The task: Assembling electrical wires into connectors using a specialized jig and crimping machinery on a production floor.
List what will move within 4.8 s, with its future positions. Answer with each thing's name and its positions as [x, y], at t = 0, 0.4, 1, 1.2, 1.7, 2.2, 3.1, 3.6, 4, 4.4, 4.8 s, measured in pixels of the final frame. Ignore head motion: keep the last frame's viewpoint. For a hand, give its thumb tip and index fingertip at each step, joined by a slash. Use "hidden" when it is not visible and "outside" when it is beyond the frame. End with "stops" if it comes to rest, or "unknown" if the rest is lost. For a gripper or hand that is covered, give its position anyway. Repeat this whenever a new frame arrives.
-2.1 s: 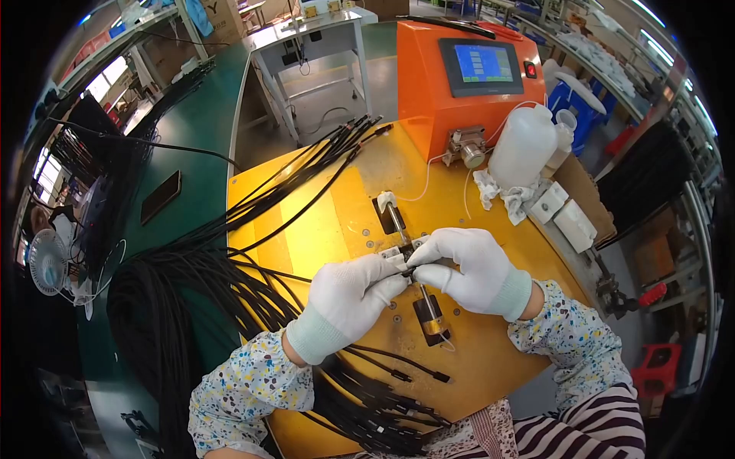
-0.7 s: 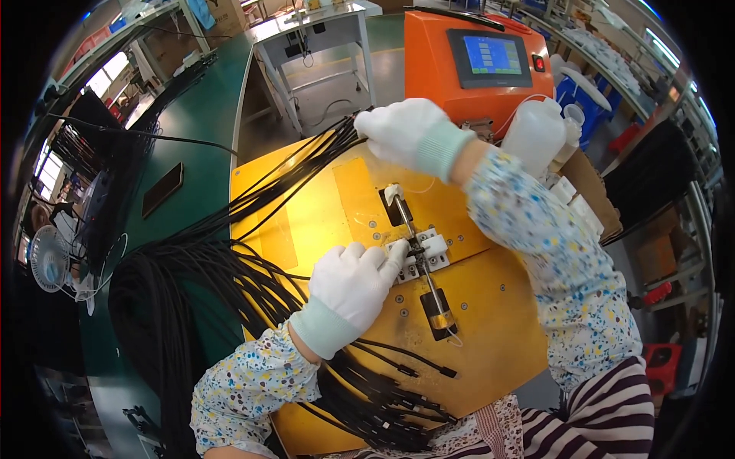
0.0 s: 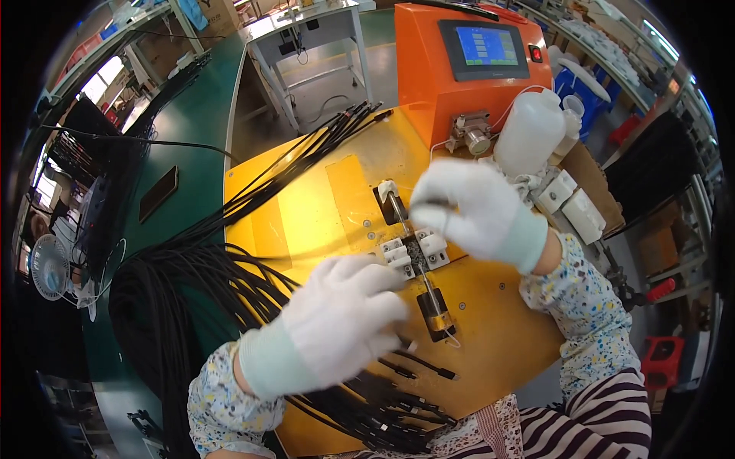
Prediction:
black cable with connector: [411, 210] [408, 251] [411, 250] [408, 253] [384, 259] [390, 259] hidden hidden hidden hidden hidden
black cable with connector: hidden hidden hidden hidden hidden hidden [323, 119] [407, 237] [410, 246] stops
left hand: [376, 322]/[391, 304] [373, 276]/[389, 248] [373, 278]/[395, 247] [374, 278]/[395, 248] [369, 266]/[367, 250] [376, 281]/[385, 254] [321, 131]/[325, 121] [397, 258]/[400, 235] [378, 268]/[392, 240] [380, 277]/[399, 245] [376, 275]/[397, 245]
right hand: [416, 222]/[422, 207] [428, 251]/[431, 243] [443, 241]/[444, 235] [441, 240]/[441, 236] [444, 238]/[446, 231] [441, 241]/[446, 238] [439, 242]/[440, 229] [433, 237]/[421, 227] [432, 245]/[427, 238] [435, 240]/[430, 231] [438, 231]/[434, 223]

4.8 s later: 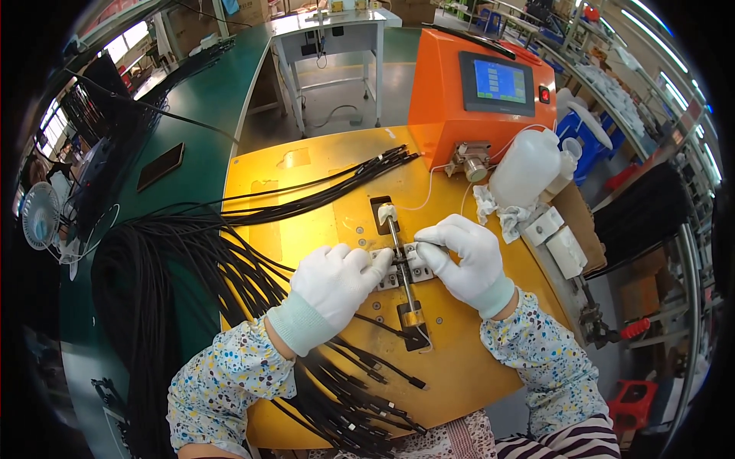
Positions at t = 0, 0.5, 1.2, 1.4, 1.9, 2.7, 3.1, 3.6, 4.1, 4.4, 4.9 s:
black cable with connector: [399, 260] [394, 262] [389, 350] hidden hidden hidden hidden hidden hidden hidden hidden
black cable with connector: hidden hidden hidden [356, 168] [364, 135] [368, 129] [390, 256] [395, 258] [395, 261] [394, 262] [379, 265]
black cable with connector: hidden hidden hidden hidden hidden hidden [397, 184] [397, 184] [382, 186] [401, 142] [420, 166]
left hand: [362, 280]/[385, 255] [356, 281]/[381, 254] [361, 347]/[371, 321] [378, 379]/[372, 351] [383, 378]/[367, 352] [403, 327]/[414, 292] [378, 271]/[384, 242] [365, 275]/[382, 252] [364, 282]/[386, 253] [363, 282]/[385, 253] [353, 273]/[368, 246]
right hand: [426, 247]/[424, 239] [428, 245]/[426, 237] [405, 186]/[402, 178] [376, 166]/[373, 163] [389, 129]/[386, 129] [388, 128]/[380, 121] [408, 265]/[405, 254] [415, 261]/[414, 252] [408, 187]/[409, 184] [417, 145]/[418, 136] [452, 171]/[442, 154]

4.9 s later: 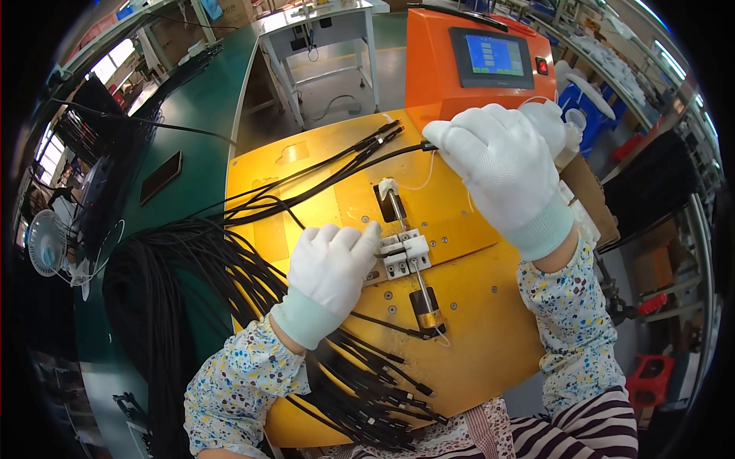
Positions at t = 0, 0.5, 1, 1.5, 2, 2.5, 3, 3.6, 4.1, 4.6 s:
black cable with connector: [419, 147] [410, 247] [401, 248] [403, 249] [399, 250] [396, 251] [399, 348] hidden hidden hidden
black cable with connector: hidden hidden hidden hidden [348, 152] [365, 167] [382, 185] [401, 255] stops
left hand: [362, 264]/[375, 234] [394, 280]/[401, 256] [383, 263]/[384, 245] [370, 271]/[389, 241] unknown
right hand: [454, 150]/[441, 133] [422, 260]/[419, 251] [423, 244]/[422, 239] [427, 229]/[428, 225] [378, 147]/[375, 144] [395, 164]/[399, 156] [421, 176]/[421, 169] [430, 251]/[425, 248] [425, 248]/[423, 246] [424, 256]/[422, 256]

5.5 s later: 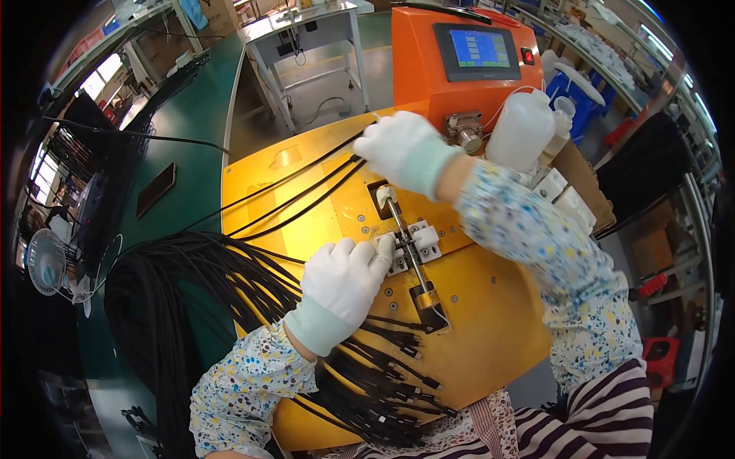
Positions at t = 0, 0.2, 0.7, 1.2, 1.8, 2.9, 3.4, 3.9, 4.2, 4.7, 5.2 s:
black cable with connector: [401, 244] [403, 244] [397, 246] [378, 275] hidden hidden hidden hidden hidden hidden hidden
black cable with connector: [350, 161] [340, 157] [346, 124] [347, 106] [389, 250] [386, 230] [394, 229] [410, 322] hidden hidden hidden
black cable with connector: hidden hidden hidden hidden [375, 169] [375, 169] [375, 169] [375, 169] [328, 183] [394, 243] [403, 242]
left hand: [372, 270]/[387, 239] [373, 268]/[388, 239] [368, 267]/[383, 237] [372, 296]/[376, 278] [382, 267]/[384, 266] [380, 255]/[380, 246] [384, 261]/[387, 245] [388, 336]/[398, 319] [404, 328]/[422, 295] [385, 261]/[381, 233] [380, 261]/[388, 237]
right hand: [378, 159]/[380, 155] [369, 152]/[370, 151] [367, 119]/[364, 116] [361, 103]/[359, 100] [405, 267]/[396, 248] [398, 255]/[395, 245] [396, 258]/[398, 249] [394, 164]/[391, 166] [356, 178]/[361, 173] [413, 250]/[407, 240] [419, 246]/[415, 240]

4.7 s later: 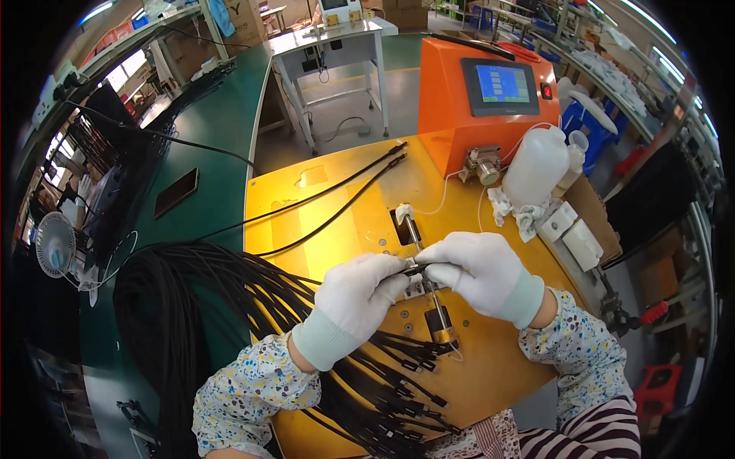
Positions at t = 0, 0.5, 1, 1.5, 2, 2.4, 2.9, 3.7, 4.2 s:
black cable with connector: [385, 168] [385, 168] [377, 176] [376, 135] [437, 194] [425, 288] [426, 280] [420, 269] [423, 270]
black cable with connector: [388, 154] [388, 154] [388, 154] [388, 154] [388, 154] [388, 154] [388, 154] [388, 154] [373, 165]
left hand: [403, 286]/[400, 259] [397, 285]/[406, 263] [386, 291]/[408, 263] [388, 291]/[407, 263] [381, 285]/[388, 265] [414, 301]/[411, 285] [411, 289]/[413, 286] [387, 287]/[403, 265] [386, 293]/[412, 265]
right hand: [430, 277]/[425, 267] [435, 273]/[432, 267] [392, 168]/[392, 165] [396, 134]/[394, 129] [450, 200]/[450, 189] [442, 286]/[432, 277] [440, 274]/[432, 277] [437, 264]/[437, 259] [401, 164]/[403, 163]

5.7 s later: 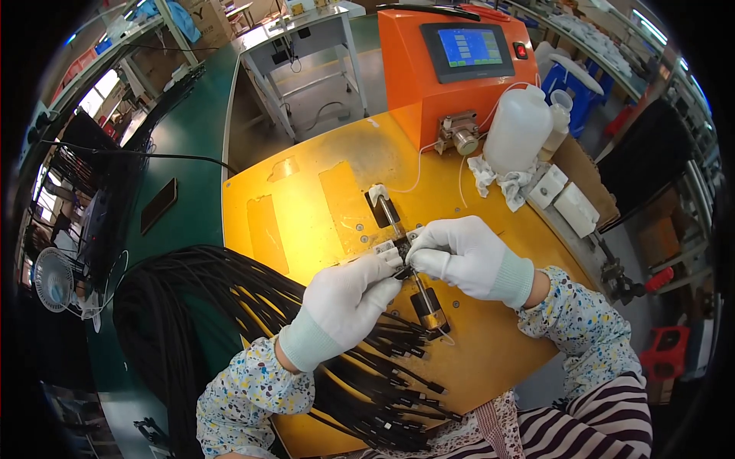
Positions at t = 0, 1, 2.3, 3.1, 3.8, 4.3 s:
bundle of black cables: [158, 287] [158, 287] [158, 287] [165, 282] [162, 301] [170, 293]
black cable with connector: [403, 273] [399, 253] hidden hidden hidden hidden
left hand: [394, 285]/[389, 276] [362, 278]/[386, 247] [235, 308]/[226, 298] [177, 358]/[175, 354] [182, 359]/[164, 370] [144, 368]/[162, 363]
right hand: [415, 261]/[415, 266] [425, 223]/[430, 226] [281, 219]/[282, 215] [167, 361]/[169, 307] [154, 356]/[173, 357] [158, 357]/[179, 343]

